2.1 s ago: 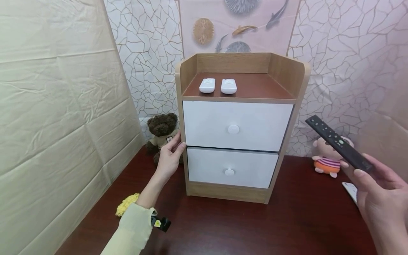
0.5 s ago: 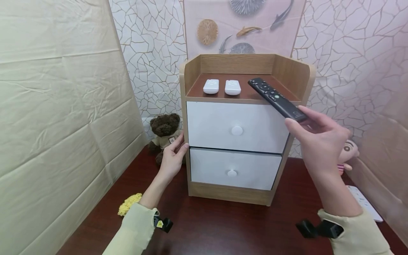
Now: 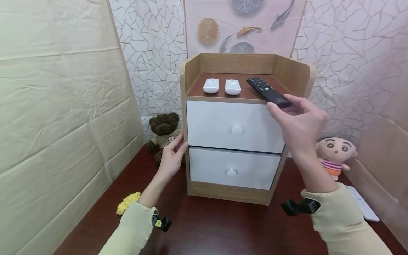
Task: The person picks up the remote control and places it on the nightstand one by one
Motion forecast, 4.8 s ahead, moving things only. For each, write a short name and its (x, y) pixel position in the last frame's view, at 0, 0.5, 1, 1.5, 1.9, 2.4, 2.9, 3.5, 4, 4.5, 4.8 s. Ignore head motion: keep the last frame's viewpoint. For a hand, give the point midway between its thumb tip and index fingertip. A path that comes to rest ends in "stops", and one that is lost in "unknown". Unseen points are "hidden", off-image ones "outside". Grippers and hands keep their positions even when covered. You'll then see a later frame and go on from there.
black remote control: (268, 92) (263, 92) (259, 92) (256, 90) stops
right hand: (280, 98) (270, 96) (268, 98) (268, 96) (266, 95) (265, 94) (265, 94) (307, 99) (362, 136) (372, 181) (374, 192)

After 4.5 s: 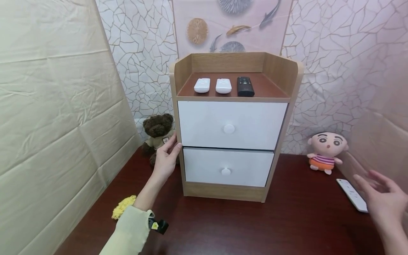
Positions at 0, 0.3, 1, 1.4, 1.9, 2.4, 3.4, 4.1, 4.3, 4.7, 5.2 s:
long white remote control: (353, 195) (353, 195) (352, 195) (352, 195) (352, 196) (351, 195) hidden (346, 185) (339, 180) (323, 161) (318, 145)
right hand: (363, 173) (365, 184) (367, 198) (370, 205) (368, 207) (364, 205) unknown

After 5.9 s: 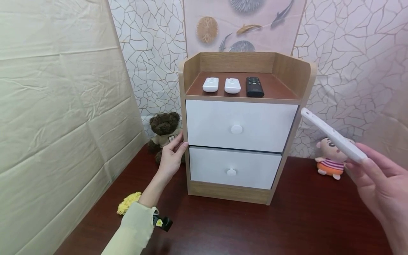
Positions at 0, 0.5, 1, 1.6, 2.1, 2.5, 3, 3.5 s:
long white remote control: (333, 135) (321, 121) (302, 105) (293, 95) (287, 90) (283, 90) (281, 89) (279, 88)
right hand: (361, 150) (348, 137) (325, 122) (308, 103) (301, 91) (302, 89) (298, 89) (295, 88)

